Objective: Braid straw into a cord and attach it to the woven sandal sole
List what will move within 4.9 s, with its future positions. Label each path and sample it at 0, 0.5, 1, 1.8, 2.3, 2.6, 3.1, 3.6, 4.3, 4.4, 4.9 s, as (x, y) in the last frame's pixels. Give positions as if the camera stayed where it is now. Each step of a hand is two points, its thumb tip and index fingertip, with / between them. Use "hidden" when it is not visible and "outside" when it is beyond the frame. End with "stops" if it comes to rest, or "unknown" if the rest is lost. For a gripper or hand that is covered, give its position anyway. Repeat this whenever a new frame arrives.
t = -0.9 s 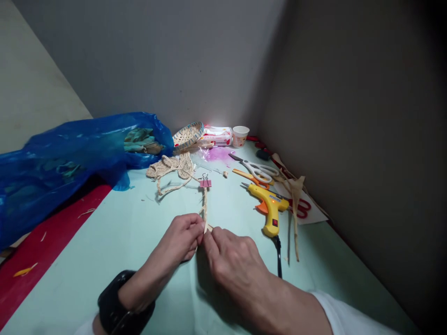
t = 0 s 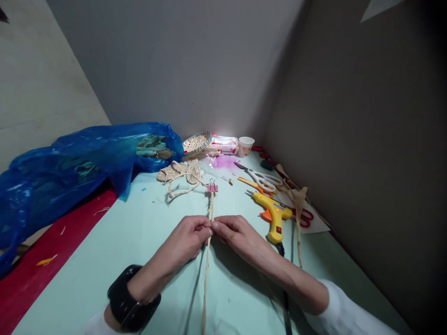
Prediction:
left hand: (216, 228)/(212, 237) (211, 228)/(209, 248) (218, 235)/(216, 256) (224, 223)/(220, 226) (222, 228)/(221, 235) (220, 229)/(222, 236) (220, 229)/(219, 231) (217, 234)/(213, 223) (213, 235)/(211, 254) (216, 244)/(218, 258) (218, 225)/(220, 233)
right hand: (213, 225)/(221, 241) (215, 225)/(223, 242) (220, 224)/(227, 241) (218, 222)/(218, 238) (228, 238)/(230, 244) (229, 253)/(221, 251) (219, 233)/(218, 234) (216, 228)/(220, 245) (218, 226)/(216, 242) (216, 227)/(216, 242) (217, 227)/(220, 243)

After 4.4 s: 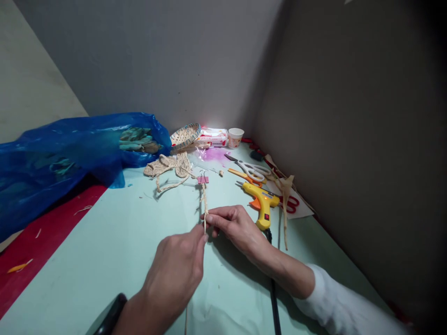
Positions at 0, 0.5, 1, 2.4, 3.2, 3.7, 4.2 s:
left hand: (206, 235)/(208, 248) (207, 216)/(209, 223) (214, 221)/(215, 221) (206, 231)/(205, 230) (203, 228)/(201, 244) (216, 237)/(213, 252) (215, 219)/(209, 228)
right hand: (205, 218)/(205, 233) (206, 218)/(209, 233) (218, 227)/(213, 234) (206, 223)/(220, 241) (208, 221)/(214, 243) (207, 221)/(203, 232) (207, 224)/(208, 237)

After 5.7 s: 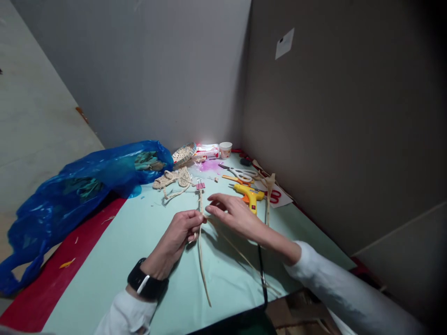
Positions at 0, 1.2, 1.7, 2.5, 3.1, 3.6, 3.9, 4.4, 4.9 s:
long straw strip with a wide end: (268, 197) (268, 197) (268, 197) (268, 197) (268, 197) (268, 197) (268, 199) (275, 224) (242, 252)
left hand: (206, 220)/(202, 226) (203, 215)/(203, 225) (214, 219)/(213, 220) (211, 219)/(206, 228) (210, 218)/(209, 224) stops
right hand: (206, 213)/(205, 213) (208, 219)/(202, 222) (214, 226)/(212, 227) (208, 227)/(208, 223) (208, 224)/(212, 229) (219, 225)/(220, 231) (265, 182)/(268, 185) (246, 195)/(246, 197) (224, 225)/(228, 230)

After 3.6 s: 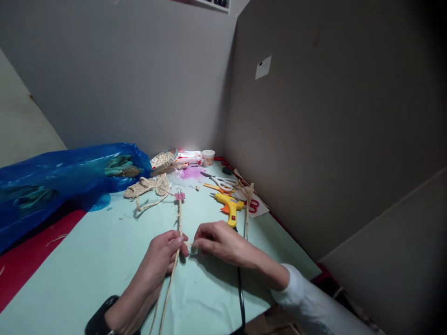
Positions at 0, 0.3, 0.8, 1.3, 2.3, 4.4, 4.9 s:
long straw strip with a wide end: (247, 207) (247, 209) (254, 236) (221, 266) (218, 268) (233, 253) (206, 277)
right hand: (198, 239)/(199, 245) (246, 192)/(248, 194) (227, 206)/(227, 208) (203, 239)/(207, 244) (194, 239)/(194, 242) unknown

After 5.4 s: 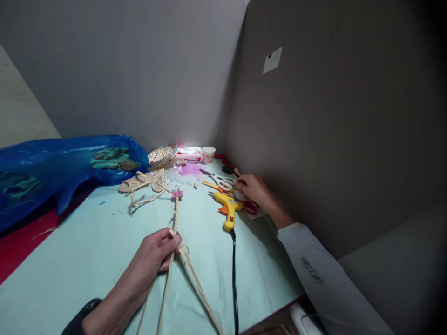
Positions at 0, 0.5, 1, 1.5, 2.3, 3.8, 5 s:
long straw strip with a wide end: (198, 286) (205, 288) (215, 283) (230, 282) (238, 277) (227, 275) (216, 281)
left hand: (185, 235)/(179, 247) (187, 234)/(179, 244) (183, 235)/(184, 238) (181, 234)/(180, 234) (182, 237)/(178, 238) (180, 233)/(178, 242) (181, 235)/(176, 245)
right hand: (241, 184)/(238, 186) (179, 240)/(183, 240) (197, 225)/(197, 232) (193, 229)/(192, 241) (184, 240)/(187, 259) (179, 237)/(184, 244) (185, 248)/(183, 257)

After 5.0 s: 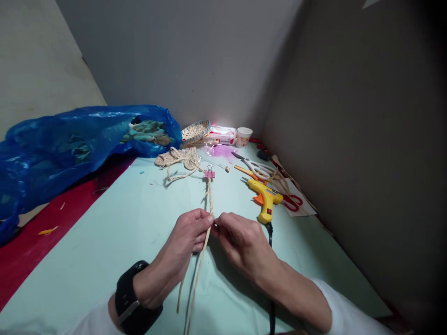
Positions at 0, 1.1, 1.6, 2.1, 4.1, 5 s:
braided straw cord: (211, 208) (211, 207) (211, 209) (209, 211) (207, 202) (206, 200)
long straw strip with a wide end: (255, 274) (251, 290) (254, 290) (236, 287) (246, 265) hidden
left hand: (218, 217)/(211, 226) (218, 219)/(213, 230) (206, 224)/(205, 234) (202, 247)/(213, 243) (210, 214)/(212, 219) (210, 210)/(211, 201)
right hand: (221, 232)/(218, 240) (218, 231)/(215, 239) (217, 227)/(218, 237) (214, 228)/(213, 236) (218, 219)/(214, 223) (209, 229)/(198, 223)

